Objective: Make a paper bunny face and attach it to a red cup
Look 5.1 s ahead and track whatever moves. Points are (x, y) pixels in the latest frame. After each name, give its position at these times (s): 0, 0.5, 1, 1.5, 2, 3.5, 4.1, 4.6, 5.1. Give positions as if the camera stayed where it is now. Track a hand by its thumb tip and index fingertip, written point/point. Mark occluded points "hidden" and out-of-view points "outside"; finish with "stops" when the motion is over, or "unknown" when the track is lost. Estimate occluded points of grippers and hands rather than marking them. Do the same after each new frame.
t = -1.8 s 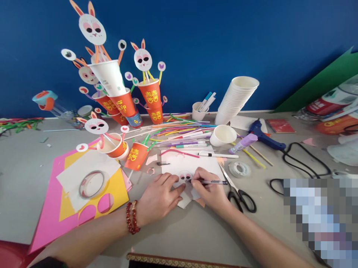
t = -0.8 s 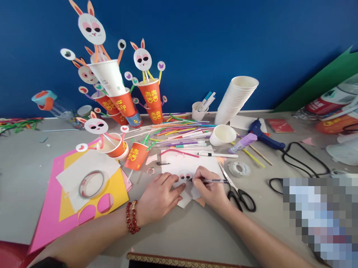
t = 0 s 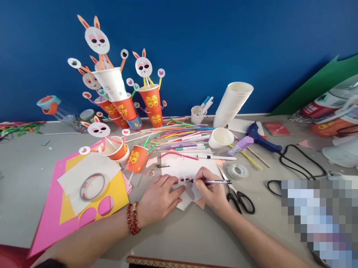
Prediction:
black pen: (211, 182) (209, 182) (210, 185) (212, 193) (208, 197) (173, 168) stops
black pen cap: (163, 166) (163, 166) (167, 171) (173, 178) (179, 196) (165, 183) stops
left hand: (180, 199)/(185, 188) (180, 199)/(185, 188) (167, 175)/(170, 168) (171, 175)/(174, 174) (177, 190)/(180, 189) (159, 169)/(160, 165) (161, 170)/(164, 165) (162, 171)/(164, 165) (159, 169)/(160, 167)
right hand: (197, 180)/(200, 185) (195, 181)/(198, 186) (196, 179)/(196, 180) (201, 188)/(193, 187) (195, 193)/(188, 196) (219, 158)/(214, 160) (216, 162)/(208, 158) stops

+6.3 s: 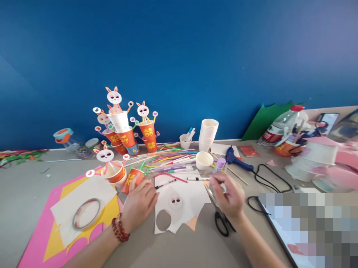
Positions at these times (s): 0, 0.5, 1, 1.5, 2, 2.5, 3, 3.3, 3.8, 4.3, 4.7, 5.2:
white marker with red end: hidden hidden hidden hidden hidden (197, 186) (207, 205) (205, 217) (203, 220) (202, 224) (199, 211) (211, 190)
red marker cap: hidden hidden hidden hidden hidden (180, 184) (180, 200) (180, 212) (180, 239) (179, 245) (180, 224) (164, 203)
left hand: (157, 192)/(156, 196) (174, 221)/(175, 220) (179, 229)/(185, 227) (173, 166)/(175, 167) unknown
right hand: (213, 180)/(210, 180) (183, 201)/(183, 206) (181, 207)/(185, 212) (181, 209)/(184, 214) (182, 206)/(187, 212) (190, 191)/(185, 185) (190, 208)/(191, 214) (185, 225)/(187, 232) (184, 227)/(187, 235) (184, 232)/(187, 236) (183, 214)/(187, 221) (199, 186)/(202, 193)

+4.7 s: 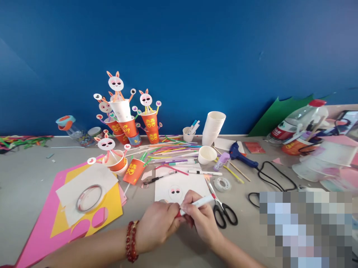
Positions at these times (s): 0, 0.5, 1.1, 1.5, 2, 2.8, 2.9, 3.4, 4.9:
white marker with red end: (199, 203) (212, 185) (193, 187) (188, 190) stops
red marker cap: (178, 214) (164, 194) (151, 176) stops
left hand: (184, 217)/(180, 220) (159, 188)/(154, 194) (167, 197)/(170, 197) (169, 209)/(175, 202) stops
right hand: (182, 206)/(185, 213) (200, 179)/(203, 186) (183, 186)/(184, 188) (182, 192)/(182, 195) stops

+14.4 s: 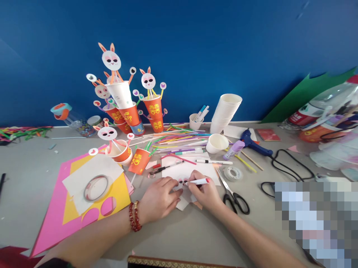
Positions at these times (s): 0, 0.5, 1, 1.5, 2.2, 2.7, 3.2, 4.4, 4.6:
white marker with red end: (197, 182) (199, 181) (203, 179) (205, 180) (215, 178) (212, 182) (210, 189) (193, 205) (188, 200)
red marker cap: (157, 166) (157, 166) (157, 166) hidden hidden (185, 179) (182, 185) (173, 204) (170, 195)
left hand: (178, 199)/(182, 193) (179, 200)/(183, 192) (177, 193)/(181, 191) (167, 161)/(170, 162) (166, 165)/(168, 164) (187, 179)/(188, 182) (183, 185)/(184, 186) (185, 203)/(190, 192) (172, 194)/(172, 196)
right hand: (190, 182)/(192, 187) (190, 181)/(192, 185) (193, 175)/(190, 175) (198, 173)/(192, 164) (206, 173)/(199, 171) (203, 179)/(200, 183) (206, 188)/(194, 185) (188, 208)/(188, 207) (184, 201)/(183, 198)

